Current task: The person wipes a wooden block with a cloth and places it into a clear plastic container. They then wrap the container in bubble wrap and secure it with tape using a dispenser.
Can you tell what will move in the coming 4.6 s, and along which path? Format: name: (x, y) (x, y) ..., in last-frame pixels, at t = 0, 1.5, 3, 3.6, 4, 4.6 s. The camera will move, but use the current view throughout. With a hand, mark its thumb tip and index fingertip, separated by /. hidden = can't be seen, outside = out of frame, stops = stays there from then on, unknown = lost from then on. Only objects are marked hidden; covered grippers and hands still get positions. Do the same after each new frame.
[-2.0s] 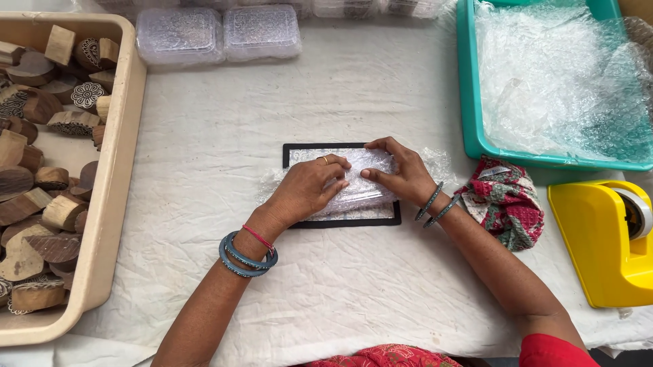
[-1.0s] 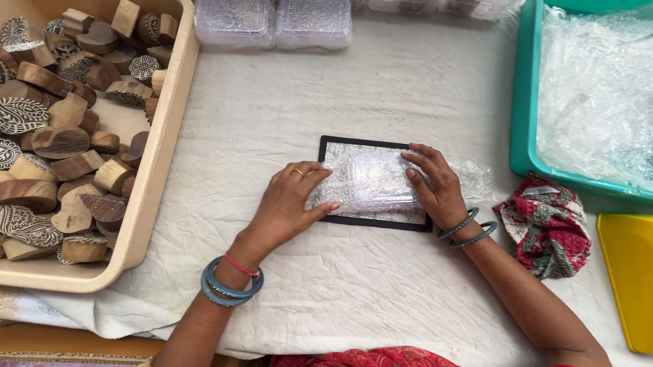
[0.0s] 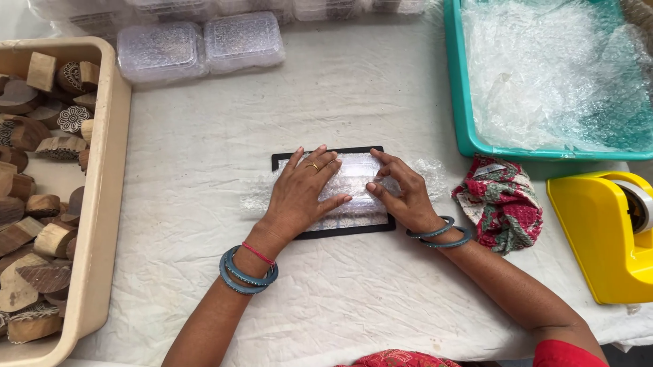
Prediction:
strip of clear tape: hidden hidden hidden outside outside (359, 174)
left hand: (351, 198)/(338, 159) (334, 185)/(331, 170) (331, 173)/(333, 159) stops
right hand: (367, 189)/(376, 181) (359, 205)/(357, 169) outside outside outside (370, 172)/(369, 170)

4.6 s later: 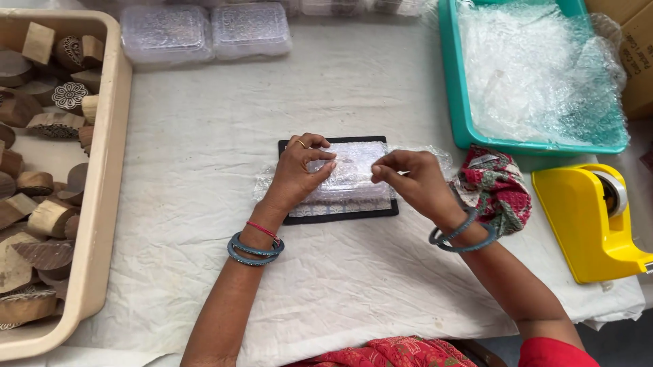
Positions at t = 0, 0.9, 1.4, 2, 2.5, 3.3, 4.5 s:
strip of clear tape: (365, 169) (342, 160) hidden hidden hidden hidden hidden
left hand: (336, 166)/(336, 158) (341, 166)/(341, 157) (339, 165)/(342, 160) (335, 165)/(337, 158) (381, 179)/(385, 163) (382, 188)/(384, 165) (369, 166)/(368, 153)
right hand: (377, 167)/(374, 166) (349, 160)/(355, 157) (384, 174)/(403, 159) (392, 198)/(389, 175) (398, 202)/(399, 184) (397, 186)/(406, 156) (390, 163)/(375, 153)

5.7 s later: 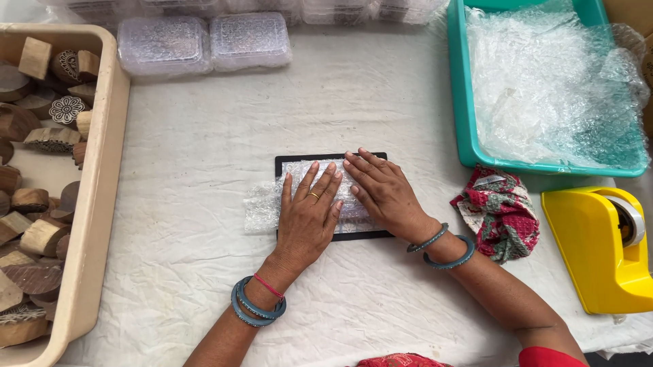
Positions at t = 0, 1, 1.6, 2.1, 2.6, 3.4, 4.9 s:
strip of clear tape: hidden hidden hidden hidden outside outside (338, 177)
left hand: (341, 205)/(341, 176) (350, 221)/(344, 186) (330, 210)/(338, 190) (332, 207)/(337, 192) (329, 206)/(336, 191) (329, 207)/(338, 187) (334, 209)/(340, 189)
right hand: (350, 193)/(341, 167) (351, 200)/(342, 171) outside outside outside outside (341, 174)/(351, 173)

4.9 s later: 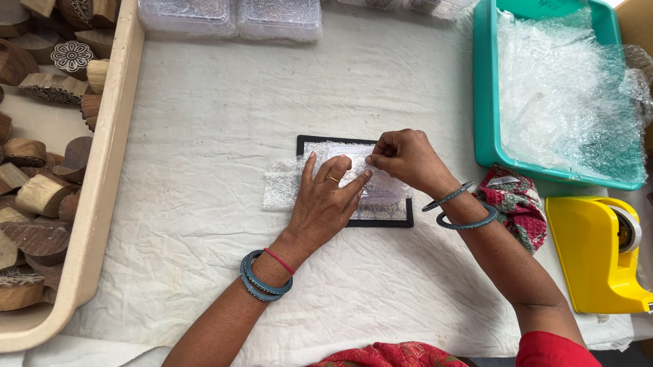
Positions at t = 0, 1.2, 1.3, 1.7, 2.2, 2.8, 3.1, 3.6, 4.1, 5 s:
left hand: (360, 195)/(368, 175) (350, 181)/(349, 143) (345, 175)/(343, 139) (348, 169)/(347, 159) (355, 166)/(353, 163) (357, 159)/(339, 150) (338, 151)/(334, 127) (282, 223)/(264, 158) (297, 188)/(290, 149) (298, 161)/(299, 159)
right hand: (369, 160)/(378, 160) (375, 187)/(365, 171) (375, 186)/(365, 171) (377, 189)/(362, 172) (376, 190)/(362, 170) (377, 190)/(367, 165) (378, 190)/(376, 157) (362, 187)/(359, 165) (326, 211)/(315, 179) (324, 187)/(319, 166)

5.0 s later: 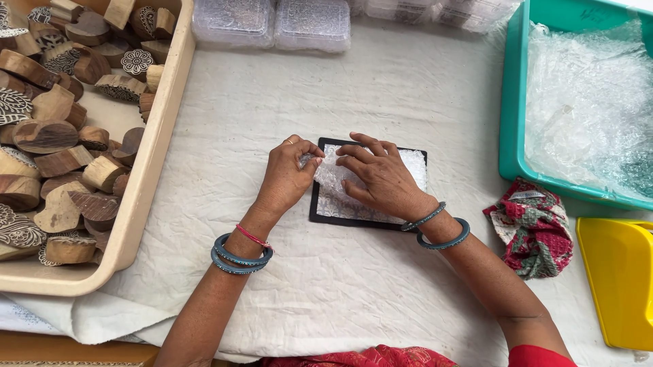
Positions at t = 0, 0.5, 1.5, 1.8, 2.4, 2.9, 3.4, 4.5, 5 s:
left hand: (321, 159)/(322, 157) (352, 154)/(342, 136) (363, 185)/(348, 147) (364, 185)/(348, 148) (374, 199)/(366, 151) (356, 185)/(355, 148) (358, 172)/(364, 142) (361, 188)/(373, 169) (369, 195)/(372, 174)
right hand: (343, 185)/(340, 166) (339, 188)/(346, 134) (359, 171)/(362, 166) (449, 148)/(441, 141) (383, 195)/(379, 176) (385, 199)/(371, 175) (384, 197)/(369, 175) (381, 196)/(376, 186) (378, 199)/(376, 186)

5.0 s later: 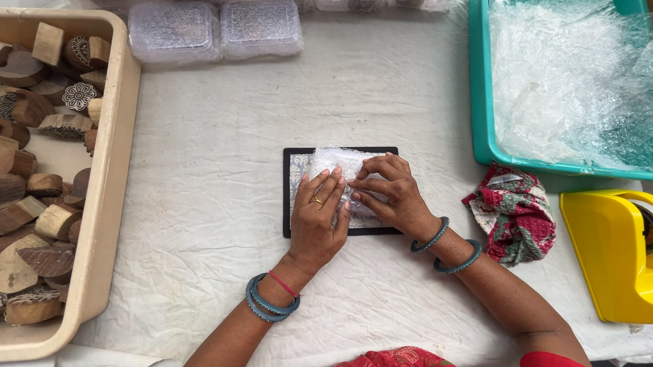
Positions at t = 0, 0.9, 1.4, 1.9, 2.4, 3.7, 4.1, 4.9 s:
strip of clear tape: hidden hidden hidden hidden outside (342, 154) (346, 157) hidden
left hand: (343, 199)/(342, 177) (356, 209)/(350, 185) (350, 203)/(346, 182) (349, 201)/(343, 181) (343, 200)/(338, 179) (354, 197)/(346, 176) (356, 197)/(347, 177) (343, 199)/(326, 177)
right hand: (354, 200)/(350, 187) (384, 194)/(382, 159) outside outside outside (345, 154)/(350, 145) (350, 160)/(366, 150) outside

